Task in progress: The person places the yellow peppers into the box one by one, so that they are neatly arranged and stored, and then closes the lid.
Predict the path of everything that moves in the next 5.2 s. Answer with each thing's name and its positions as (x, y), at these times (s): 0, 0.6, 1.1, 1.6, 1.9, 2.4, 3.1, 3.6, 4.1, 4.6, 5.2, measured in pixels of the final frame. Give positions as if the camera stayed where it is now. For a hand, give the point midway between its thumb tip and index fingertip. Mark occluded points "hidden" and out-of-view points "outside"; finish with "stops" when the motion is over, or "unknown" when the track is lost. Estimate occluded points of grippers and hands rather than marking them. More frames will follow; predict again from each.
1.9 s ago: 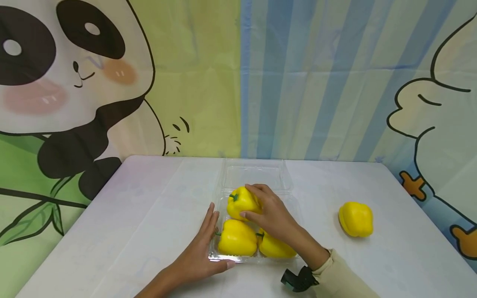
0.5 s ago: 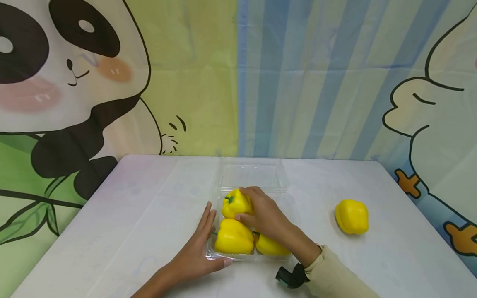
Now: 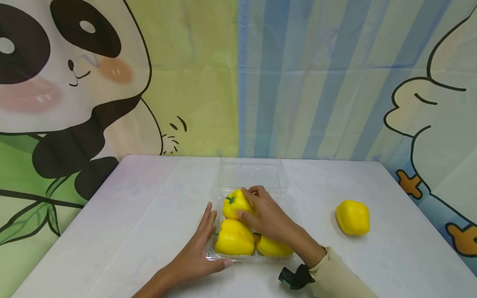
right hand: (238, 201) (241, 202) (233, 205) (231, 205) (231, 205) (234, 204) (233, 205) (233, 206) (240, 202) (252, 200) (272, 199)

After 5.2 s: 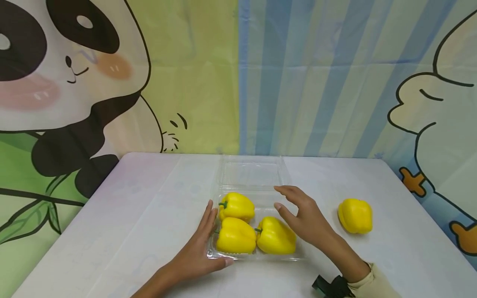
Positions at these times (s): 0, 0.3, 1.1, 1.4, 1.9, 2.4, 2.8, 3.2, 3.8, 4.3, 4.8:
yellow bell pepper: (356, 216) (356, 216) (356, 216) (356, 216) (356, 216) (356, 216) (355, 215) (353, 216) (353, 218) (351, 214) (343, 211)
right hand: (273, 198) (281, 199) (311, 200) (322, 200) (345, 201) (362, 205) (358, 210) (356, 212) (356, 214) (356, 211) (346, 208)

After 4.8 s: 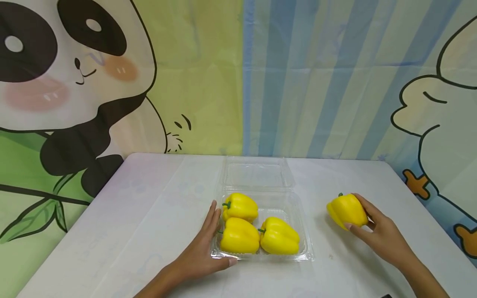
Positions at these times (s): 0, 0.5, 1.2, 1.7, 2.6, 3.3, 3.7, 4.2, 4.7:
yellow bell pepper: (347, 212) (338, 208) (322, 205) (312, 201) (294, 201) (284, 202) (282, 202) (279, 205) (279, 205)
right hand: (349, 209) (339, 206) (324, 204) (313, 199) (295, 199) (283, 199) (281, 201) stops

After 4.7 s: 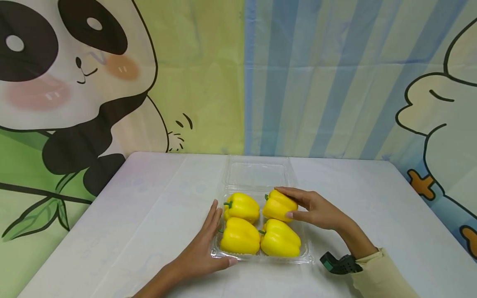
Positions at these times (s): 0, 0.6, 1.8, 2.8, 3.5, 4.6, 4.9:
right hand: (280, 203) (279, 202) (277, 203) (275, 205) (277, 200) (296, 170) (294, 168)

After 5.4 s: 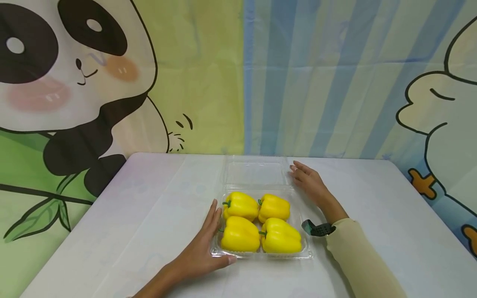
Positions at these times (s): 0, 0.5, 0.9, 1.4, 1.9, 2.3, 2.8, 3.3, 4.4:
right hand: (292, 165) (291, 169) (290, 169) (292, 164) (294, 156) (299, 150) (307, 141) (303, 144) (308, 162)

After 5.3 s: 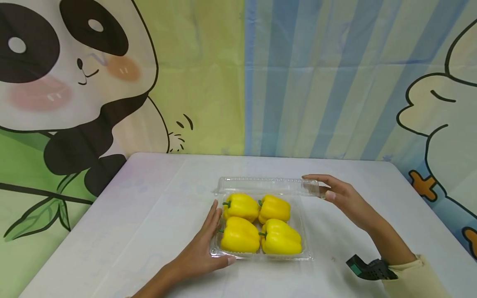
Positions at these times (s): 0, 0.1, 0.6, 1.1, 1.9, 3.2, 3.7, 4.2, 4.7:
left hand: (226, 229) (226, 230) (228, 233) (224, 228) (222, 229) (220, 225) (218, 228) (213, 234) (212, 246)
right hand: (313, 184) (314, 186) (312, 203) (312, 216) (308, 230) stops

